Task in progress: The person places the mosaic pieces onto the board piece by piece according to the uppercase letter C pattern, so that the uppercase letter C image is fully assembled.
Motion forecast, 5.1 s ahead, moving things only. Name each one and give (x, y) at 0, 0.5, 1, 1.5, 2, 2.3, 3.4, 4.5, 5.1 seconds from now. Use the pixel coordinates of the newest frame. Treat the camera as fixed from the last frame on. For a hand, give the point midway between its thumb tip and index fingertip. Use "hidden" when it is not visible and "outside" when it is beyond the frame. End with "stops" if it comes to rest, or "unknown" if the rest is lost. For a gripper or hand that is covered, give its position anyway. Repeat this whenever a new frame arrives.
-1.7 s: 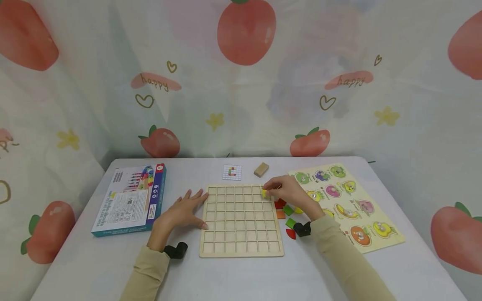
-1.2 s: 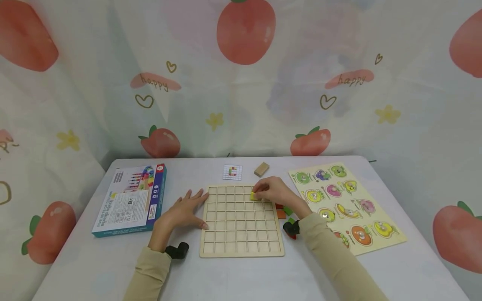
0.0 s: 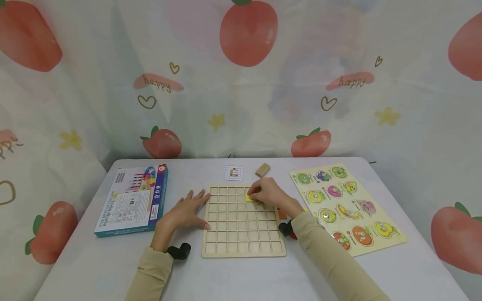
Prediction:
red square mosaic piece: (284, 202) (284, 202) (284, 202) (283, 201) (286, 202) (285, 200) (252, 194) (240, 198) (241, 198)
right hand: (257, 196) (270, 195) (290, 196) (292, 199) (293, 200) (292, 196) (263, 194) (250, 198) (257, 196)

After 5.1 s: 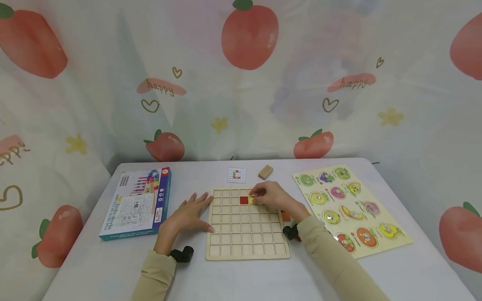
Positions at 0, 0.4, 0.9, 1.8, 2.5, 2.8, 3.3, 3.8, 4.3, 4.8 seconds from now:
yellow quarter-circle mosaic piece: (305, 212) (305, 212) (305, 212) (305, 212) (304, 211) (302, 208) (285, 202) (267, 203) (249, 198) (238, 199)
right hand: (260, 198) (270, 200) (286, 201) (313, 208) (313, 212) (309, 208) (292, 203) (275, 200) (257, 197) (246, 197)

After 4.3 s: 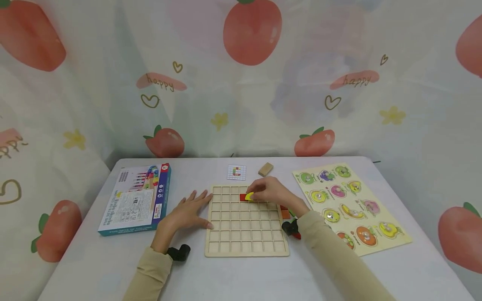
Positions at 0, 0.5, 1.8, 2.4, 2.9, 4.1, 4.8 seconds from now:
yellow quarter-circle mosaic piece: (249, 196) (238, 196) stops
green square mosaic piece: (294, 212) (294, 212) (294, 212) (294, 212) (294, 212) (295, 212) (273, 202)
right hand: (258, 195) (246, 195) (249, 192) (271, 194) (293, 203) (302, 210) (283, 199)

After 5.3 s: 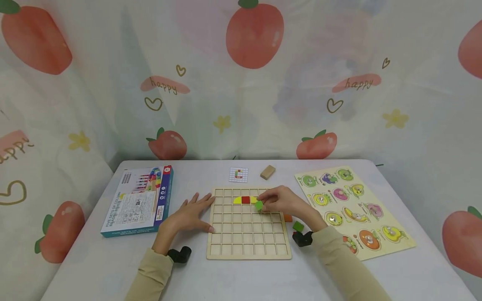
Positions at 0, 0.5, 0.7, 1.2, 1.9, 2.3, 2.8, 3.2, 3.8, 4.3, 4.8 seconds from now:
green square mosaic piece: (258, 205) (246, 207) (242, 207) (236, 207) stops
right hand: (268, 204) (255, 206) (251, 206) (246, 208) (250, 209) (251, 207) (268, 206) (285, 209) (302, 219) (304, 225) (302, 220)

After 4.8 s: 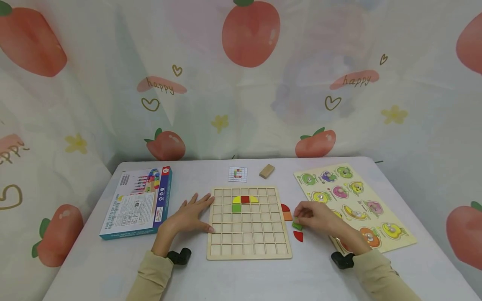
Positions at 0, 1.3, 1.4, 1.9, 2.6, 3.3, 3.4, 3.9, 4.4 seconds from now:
green square mosaic piece: (297, 225) (253, 214) (250, 214) (241, 215) (236, 216) stops
right hand: (302, 219) (263, 213) (260, 213) (251, 215) (247, 217) (259, 213) (261, 213) (272, 206) (288, 202)

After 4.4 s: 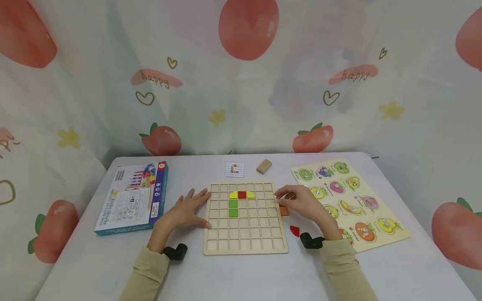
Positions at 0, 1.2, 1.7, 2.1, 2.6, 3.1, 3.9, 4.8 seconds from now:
red quarter-circle mosaic piece: (282, 204) (282, 201) (280, 200) (274, 198) (262, 206) (254, 209) (238, 218) (233, 221)
right hand: (285, 198) (289, 203) (287, 201) (281, 199) (272, 200) (263, 208) (247, 216) (241, 223)

